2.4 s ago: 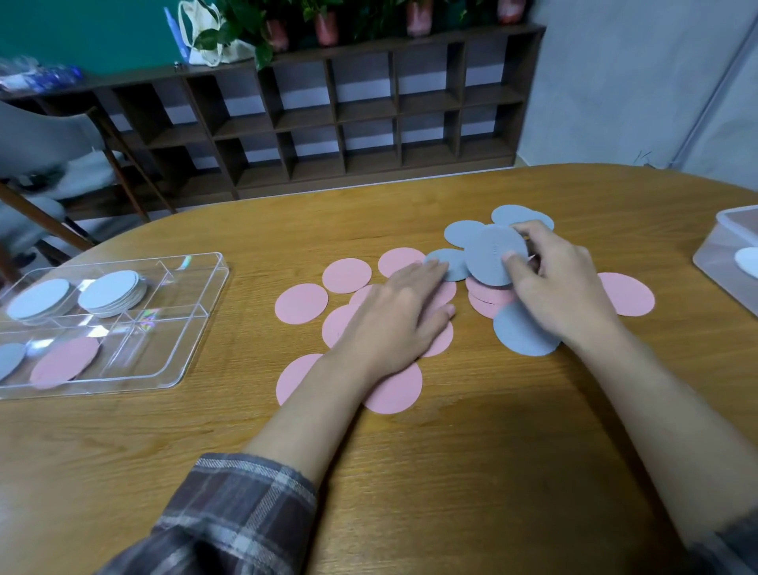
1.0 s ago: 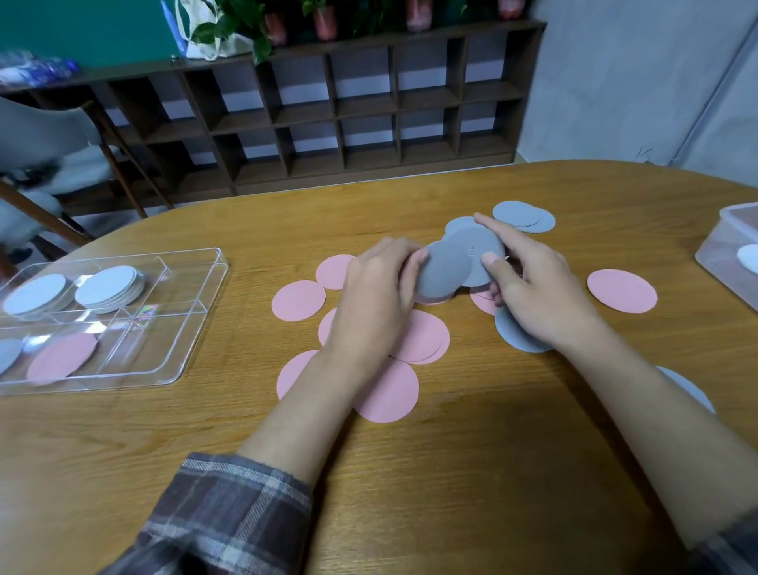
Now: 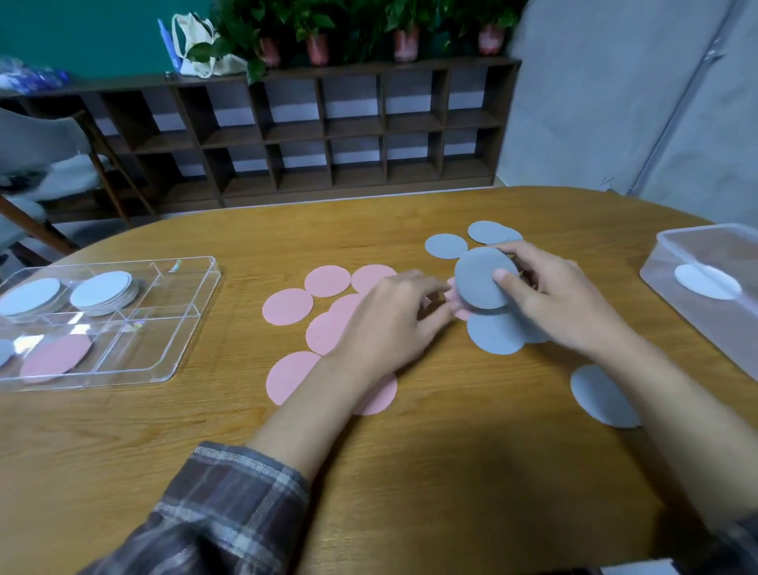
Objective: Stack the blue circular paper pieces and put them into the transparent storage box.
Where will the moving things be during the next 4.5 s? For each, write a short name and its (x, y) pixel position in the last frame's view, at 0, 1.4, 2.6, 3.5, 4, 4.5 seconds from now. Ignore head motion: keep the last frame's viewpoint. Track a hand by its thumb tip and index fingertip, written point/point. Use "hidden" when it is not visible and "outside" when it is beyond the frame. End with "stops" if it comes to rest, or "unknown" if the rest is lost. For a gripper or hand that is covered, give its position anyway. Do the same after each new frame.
stack of blue paper circles: (484, 277) (519, 294) (529, 287) (527, 288) (530, 287) (522, 292)
blue paper circle: (496, 331) (512, 304) hidden hidden hidden hidden
blue paper circle: (533, 328) (533, 328) (519, 303) hidden hidden hidden
blue paper circle: (604, 396) (604, 396) (604, 396) (604, 396) (561, 365) (518, 311)
left hand: (456, 305)/(449, 292) (495, 293)/(488, 282) (491, 288)/(488, 294) (582, 408)/(592, 368) (560, 393)/(549, 349) (496, 307)/(487, 280)
right hand: (499, 273)/(485, 258) (526, 301)/(513, 262) (540, 292)/(525, 255) (541, 289)/(530, 272) (542, 287)/(531, 258) (538, 290)/(519, 256)

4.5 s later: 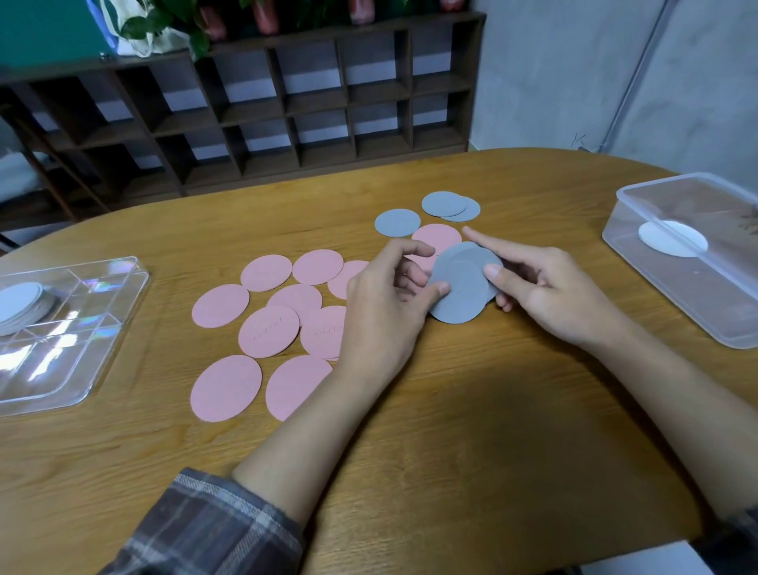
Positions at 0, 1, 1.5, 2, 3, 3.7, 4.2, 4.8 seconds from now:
stack of blue paper circles: (471, 268) (464, 278) (497, 251) (496, 253) (486, 251) (503, 246) (531, 234) (526, 236)
blue paper circle: (397, 222) (397, 222) (404, 221) (400, 215) (478, 261) hidden hidden hidden
left hand: (443, 287)/(430, 258) (447, 273)/(431, 257) (404, 233)/(394, 208) (389, 207)/(381, 215) (459, 253)/(461, 243) (455, 240)/(451, 236) (466, 218)/(450, 187) (455, 215)/(446, 220)
right hand: (488, 264)/(465, 228) (476, 279)/(466, 260) (508, 251)/(502, 231) (511, 248)/(504, 217) (514, 243)/(495, 207) (512, 241)/(507, 224) (548, 229)/(551, 209) (541, 231)/(543, 212)

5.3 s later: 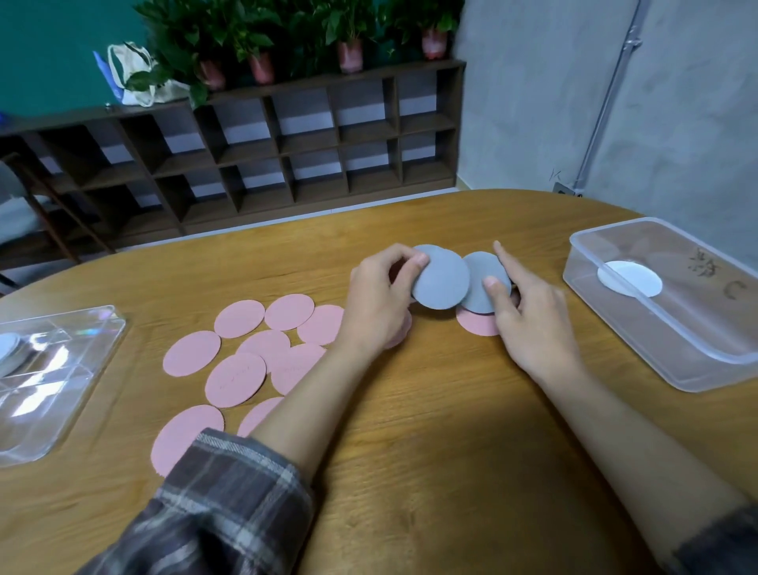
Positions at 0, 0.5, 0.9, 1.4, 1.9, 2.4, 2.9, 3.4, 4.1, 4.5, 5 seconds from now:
stack of blue paper circles: (484, 282) (468, 285) (478, 280) (488, 276) (484, 280) (452, 290) (425, 310) (431, 314) (278, 395) (17, 432) outside
blue paper circle: (439, 277) (467, 285) hidden hidden hidden hidden hidden hidden hidden hidden hidden
blue paper circle: (431, 254) (431, 254) (431, 254) (433, 261) (431, 261) (437, 299) hidden hidden hidden hidden hidden
left hand: (418, 258)/(425, 271) (445, 279)/(443, 278) (432, 269)/(428, 262) (441, 263)/(423, 251) (408, 239)/(408, 250) (422, 302)/(420, 277) (407, 316)/(398, 281) (407, 323)/(398, 286) (262, 405)/(251, 377) outside outside
right hand: (494, 276)/(500, 240) (491, 276)/(483, 245) (494, 281)/(494, 243) (503, 278)/(509, 240) (498, 280)/(502, 241) (474, 287)/(460, 247) (456, 313)/(435, 270) (444, 320)/(438, 283) (300, 398)/(293, 366) (37, 427)/(55, 394) outside

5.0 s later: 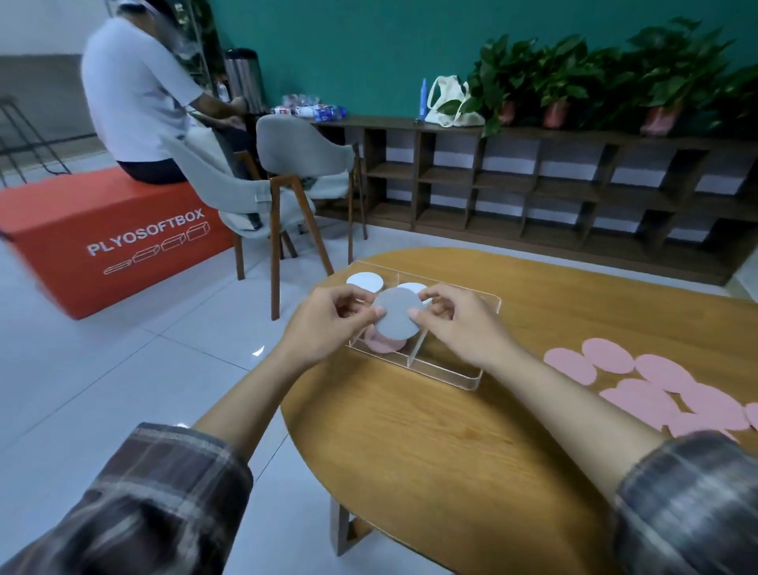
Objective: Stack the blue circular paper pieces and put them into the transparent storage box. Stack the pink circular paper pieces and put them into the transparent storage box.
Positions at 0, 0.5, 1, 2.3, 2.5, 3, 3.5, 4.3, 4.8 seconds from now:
stack of blue paper circles: (397, 313) (337, 310) (329, 314) stops
pink paper circle stack: (618, 411) (618, 411) (618, 411) (618, 411) (618, 411) (644, 394) (646, 397) (669, 393) (673, 391)
pink paper circle: (570, 365) (570, 365) (570, 365) (570, 365) (570, 365) (570, 365) (570, 365) (573, 369) (608, 373)
left hand: (380, 310)/(377, 303) (319, 301)/(318, 302) (311, 305)/(313, 302) (637, 435)/(614, 396) (647, 439)/(626, 388) (638, 403)/(621, 385) (607, 430)/(600, 411) (610, 392)/(586, 363) (616, 359)/(604, 374)
right hand: (409, 312)/(414, 301) (351, 303)/(361, 310) (340, 307)/(350, 319) (647, 419)/(639, 395) (660, 417)/(640, 386) (670, 400)/(662, 396) (677, 398)/(666, 392) (700, 391)/(688, 388) (705, 389)/(689, 385)

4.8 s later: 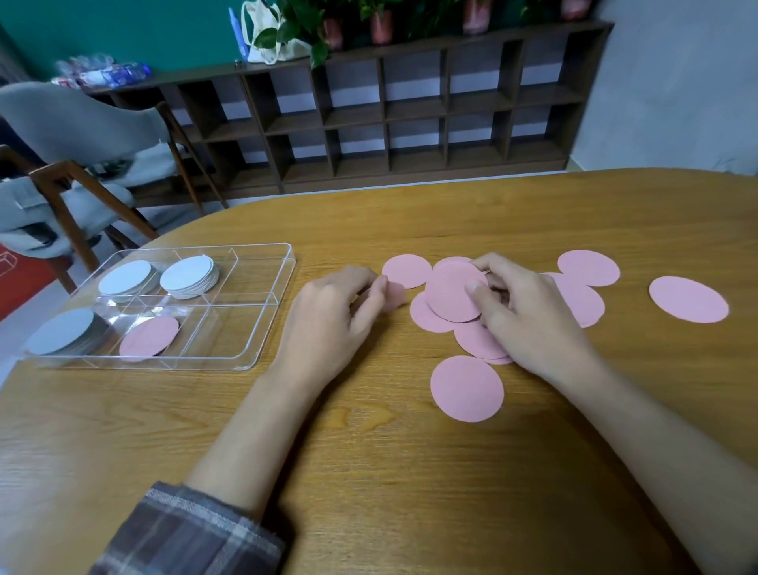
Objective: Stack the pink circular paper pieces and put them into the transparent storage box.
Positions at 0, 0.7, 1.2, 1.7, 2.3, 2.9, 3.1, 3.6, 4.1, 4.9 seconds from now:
pink paper circle stack: (456, 292) (443, 303) (459, 293) (450, 300) (493, 285) (548, 283) (537, 290) (519, 294) (540, 293) (521, 300)
pink paper circle: (390, 295) (439, 306) hidden hidden hidden hidden hidden hidden hidden hidden
pink paper circle: (467, 388) (467, 388) (456, 380) (438, 320) hidden hidden hidden hidden hidden hidden
pink paper circle: (478, 339) (478, 339) (478, 339) (478, 339) (478, 339) (500, 340) (498, 317) (514, 294) hidden hidden
pink paper circle: (499, 359) (499, 359) (499, 359) (499, 359) (499, 359) (499, 359) (499, 359) (499, 359) (500, 338) (502, 312)
left hand: (381, 279)/(382, 298) (429, 302)/(413, 300) (459, 390)/(454, 349) (424, 313)/(412, 305) (460, 321)/(447, 293) (514, 370)/(482, 345) (490, 318)/(481, 322) (488, 288)/(483, 284) (522, 363)/(499, 325) (477, 301)/(478, 293)
right hand: (473, 281)/(459, 282) (458, 293)/(440, 291) (479, 281)/(459, 277) (472, 284)/(442, 280) (507, 282)/(493, 278) (566, 280)/(549, 268) (554, 287)/(535, 279) (535, 286)/(513, 274) (554, 284)/(537, 277) (550, 284)/(509, 274)

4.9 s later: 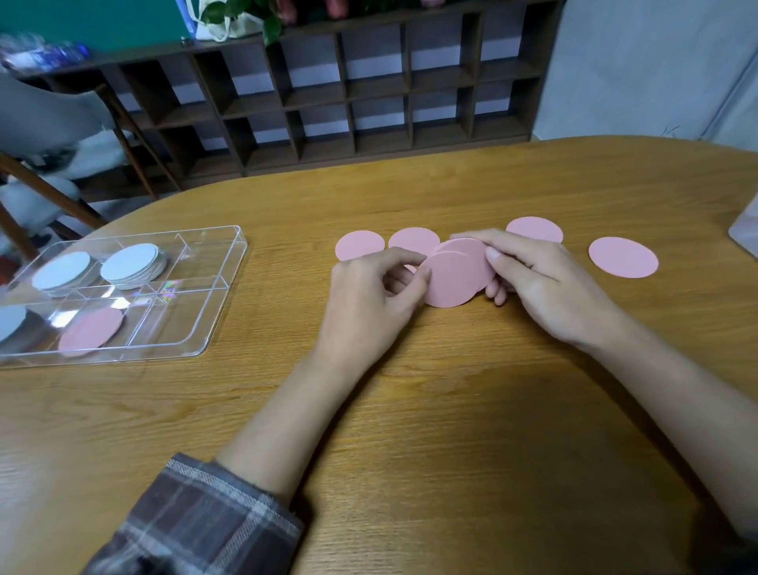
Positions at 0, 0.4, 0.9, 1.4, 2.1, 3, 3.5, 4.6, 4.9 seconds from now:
pink paper circle stack: (464, 266) (459, 272) (478, 258) (471, 265) (454, 275) (469, 263) (456, 272) (489, 246) (462, 261)
pink paper circle: hidden hidden (403, 277) (444, 277) hidden hidden hidden hidden hidden
pink paper circle: (359, 245) (359, 245) (359, 245) (359, 245) (359, 245) (414, 277) (452, 274) hidden hidden
pink paper circle: (413, 241) (413, 241) (413, 241) (413, 241) (413, 241) (413, 241) (413, 241) (425, 266) (454, 273)
left hand: (423, 269)/(425, 262) (437, 282)/(415, 271) (409, 278)/(403, 289) (417, 261)/(422, 256) (418, 252)/(408, 253) (399, 247)/(399, 257) (426, 255)/(429, 254) (403, 243)/(405, 252) (432, 265)/(431, 245)
right hand: (491, 248)/(452, 240) (482, 262)/(456, 252) (500, 247)/(476, 238) (488, 255)/(458, 250) (468, 268)/(448, 250) (485, 255)/(463, 234) (465, 269)/(445, 248) (502, 242)/(483, 215) (487, 250)/(456, 219)

